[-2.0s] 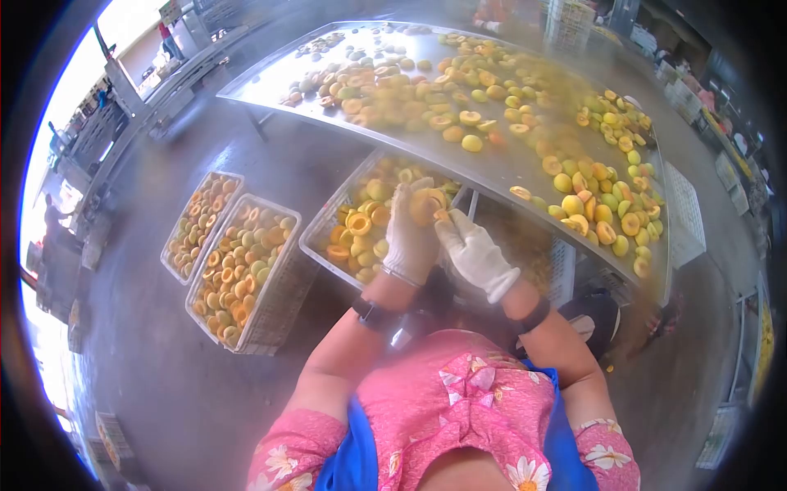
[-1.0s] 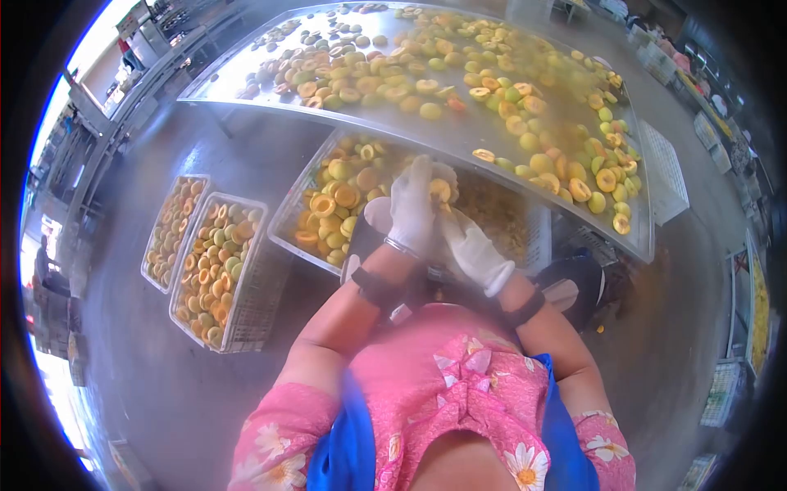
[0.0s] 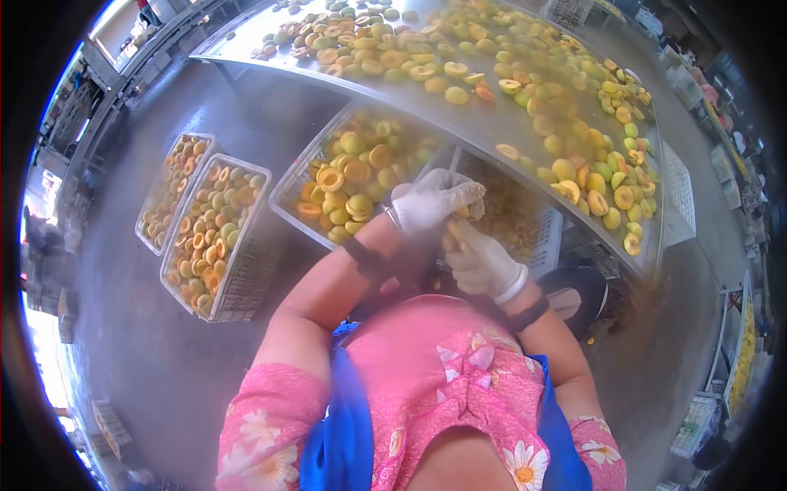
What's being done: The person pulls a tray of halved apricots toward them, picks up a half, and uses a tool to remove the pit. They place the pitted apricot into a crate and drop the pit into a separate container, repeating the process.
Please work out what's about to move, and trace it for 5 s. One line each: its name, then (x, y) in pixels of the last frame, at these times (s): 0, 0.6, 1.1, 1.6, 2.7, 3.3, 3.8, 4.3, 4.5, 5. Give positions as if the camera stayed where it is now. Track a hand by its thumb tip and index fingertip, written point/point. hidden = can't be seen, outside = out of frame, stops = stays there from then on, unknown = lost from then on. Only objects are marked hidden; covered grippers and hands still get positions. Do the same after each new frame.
small pitting knife: (455, 226) (446, 204) (483, 182) (551, 144) (555, 142) (560, 153) (563, 161) (557, 152) (555, 152) (556, 162)
apricot half: (462, 210) (449, 185) hidden hidden hidden hidden hidden hidden hidden hidden
left hand: (476, 181)/(476, 204) (450, 149)/(466, 174) (374, 170)/(367, 162) (351, 177)/(341, 155) (385, 172)/(379, 151) (402, 126)/(392, 114) (391, 121)/(384, 115) (379, 124)/(370, 106) (367, 136)/(364, 116) (375, 171)/(367, 146)
right hand: (463, 220)/(451, 246) (462, 201)/(449, 226) (482, 195)/(477, 201) (540, 156)/(538, 157) (547, 152)/(543, 155) (553, 157)/(546, 170) (555, 165)/(545, 175) (550, 156)/(542, 167) stops

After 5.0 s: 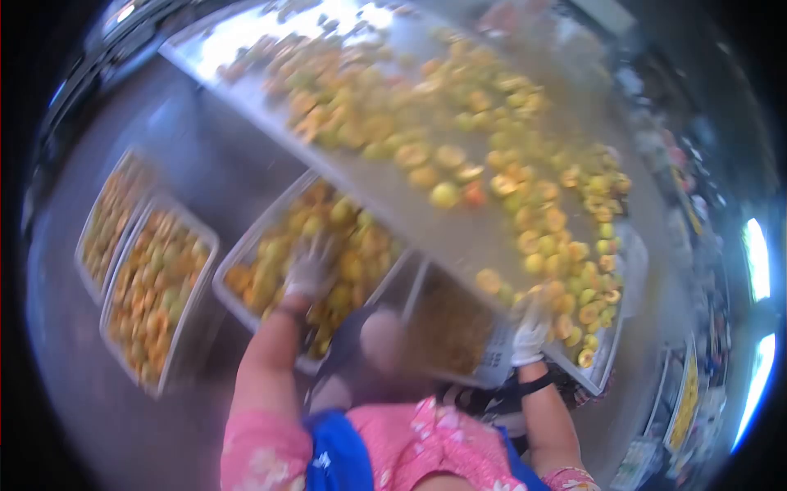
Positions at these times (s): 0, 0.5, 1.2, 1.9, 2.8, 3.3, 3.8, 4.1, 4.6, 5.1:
small pitting knife: (539, 301) (543, 293) hidden hidden (541, 289) (542, 295) (528, 312) (553, 293) (579, 271) (533, 241)
white plastic crate of pits: (455, 329) (455, 329) (455, 329) (455, 329) (455, 329) (455, 329) (455, 329) (462, 334) (466, 341) (466, 341)
left hand: (338, 271)/(332, 237) (261, 292)/(257, 269) (284, 309)/(262, 284) (325, 341)/(313, 313) (362, 295)/(348, 264) (384, 251)/(378, 226) (367, 267)/(364, 235) (392, 242)/(397, 211) (441, 220)/(437, 209) (447, 220)/(440, 212)
right hand: (534, 299)/(522, 300) (541, 295)/(539, 281) (524, 300)/(539, 287) (523, 291)/(538, 275) (534, 302)/(532, 286) (537, 301)/(526, 299) (512, 318)/(518, 313) (449, 372)/(447, 363) (576, 272)/(582, 269) (527, 247)/(531, 235)

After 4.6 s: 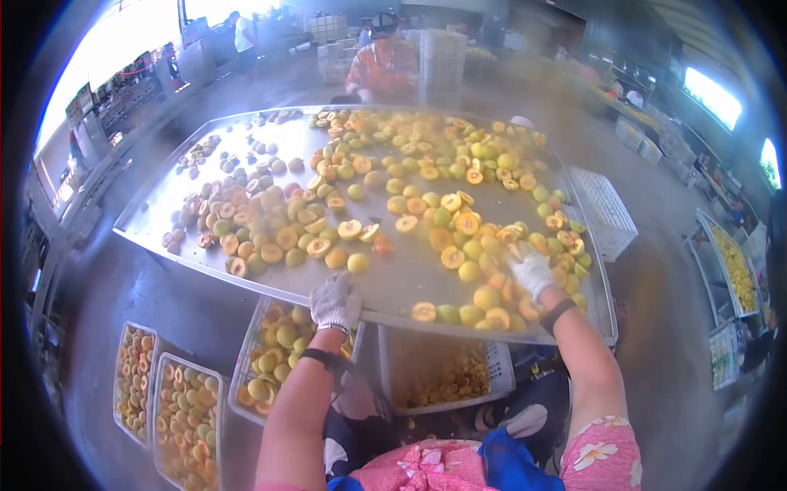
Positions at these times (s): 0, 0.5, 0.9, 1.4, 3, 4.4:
small pitting knife: (512, 252) (451, 255) (549, 243) (517, 250) (407, 342) (426, 397)
left hand: (352, 286)/(348, 279) (357, 284)/(353, 279) (359, 282)/(355, 283) (354, 285)/(337, 266) (372, 362)/(385, 361) (372, 364)/(382, 356)
right hand: (507, 255)/(516, 247) (446, 263)/(449, 251) (541, 244)/(547, 238) (512, 257)/(518, 253) (416, 358)/(413, 345) (426, 409)/(428, 402)

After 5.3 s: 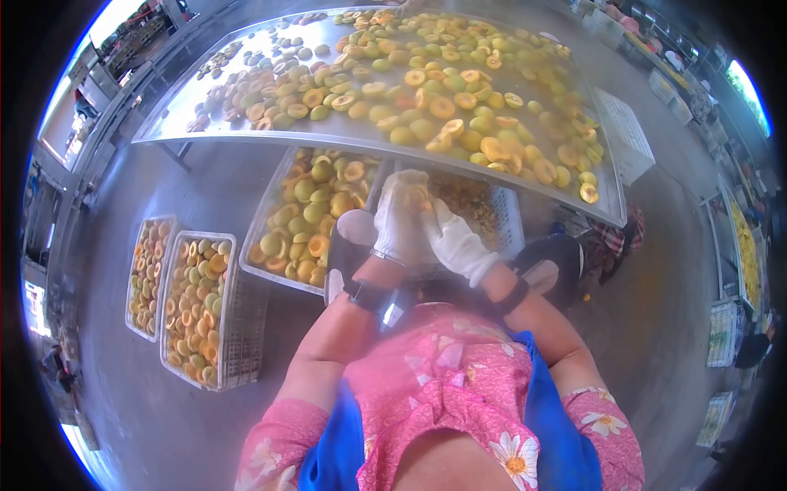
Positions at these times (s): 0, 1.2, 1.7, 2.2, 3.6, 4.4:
small pitting knife: (429, 206) (430, 215) (440, 224) hidden (480, 187) (465, 184)
apricot half: (418, 199) (421, 201) (434, 210) hidden hidden hidden
apricot half: hidden hidden hidden hidden (465, 141) (452, 175)
left hand: (402, 179)/(418, 180) (392, 166)/(420, 185) (418, 170)/(439, 196) (460, 192)/(452, 216) (470, 150)/(459, 134) (444, 162)/(446, 157)
right hand: (423, 213)/(427, 211) (429, 218)/(424, 214) (439, 225)/(431, 232) (444, 228)/(440, 248) (489, 187)/(471, 200) (466, 192)/(462, 190)

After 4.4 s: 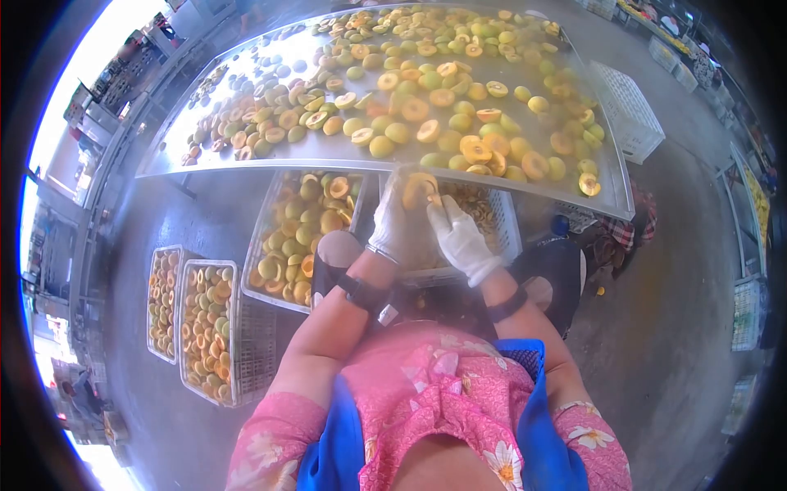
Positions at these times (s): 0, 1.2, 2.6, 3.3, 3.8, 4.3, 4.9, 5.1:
small pitting knife: (433, 199) (424, 221) hidden (441, 228) (444, 221) (436, 223) stops
apricot half: hidden hidden hidden (386, 153) (426, 199) (433, 211) (430, 204) (428, 204)
left hand: (407, 178)/(412, 170) (407, 175)/(423, 184) (358, 132)/(347, 123) (377, 137)/(386, 130) (417, 181)/(432, 179) (427, 195)/(442, 190) (415, 177)/(436, 182) (412, 178)/(431, 182)
right hand: (431, 208)/(433, 204) (425, 222)/(416, 236) (442, 210)/(427, 238) (442, 228)/(431, 234) (439, 226)/(441, 224) (432, 231)/(429, 217) (430, 221)/(431, 212) (425, 223)/(425, 209)

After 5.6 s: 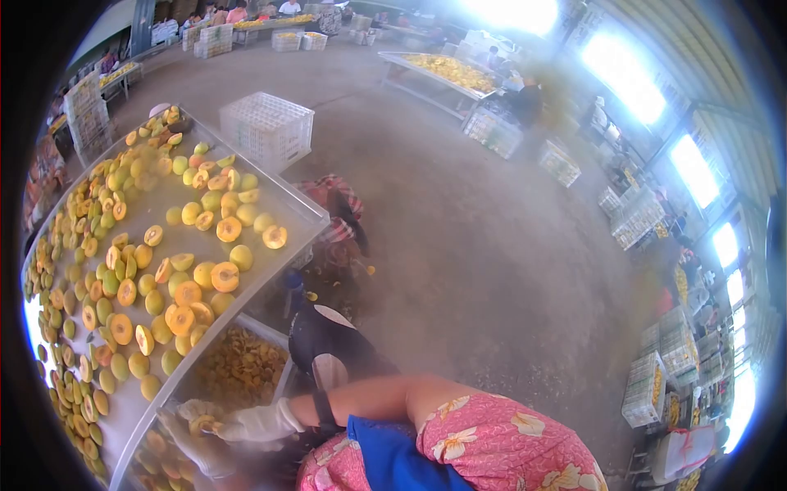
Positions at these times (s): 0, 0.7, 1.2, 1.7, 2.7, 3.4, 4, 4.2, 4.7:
small pitting knife: (211, 426) (220, 434) (234, 447) (211, 423) (200, 416) (207, 438) (231, 456) (228, 468) (220, 417)
apricot half: (202, 425) (206, 429) (218, 441) (169, 460) hidden hidden hidden hidden hidden
apricot half: hidden hidden hidden (147, 399) (161, 408) (194, 437) (213, 440) (211, 451) hidden
left hand: (167, 415)/(176, 397) (166, 418)/(178, 399) (186, 420)/(207, 422) (140, 457)/(148, 448) (152, 413)/(148, 399) (171, 440)/(178, 424) (190, 429)/(211, 428) (176, 440)/(202, 439) (130, 450)/(124, 445)
right hand: (223, 431)/(230, 440) (223, 437)/(233, 455) (229, 452)/(252, 463) (215, 414)/(223, 436) (205, 420)/(217, 429) (210, 447)/(211, 436) (228, 457)/(247, 467) (226, 458)/(252, 477) (217, 404)/(224, 428)

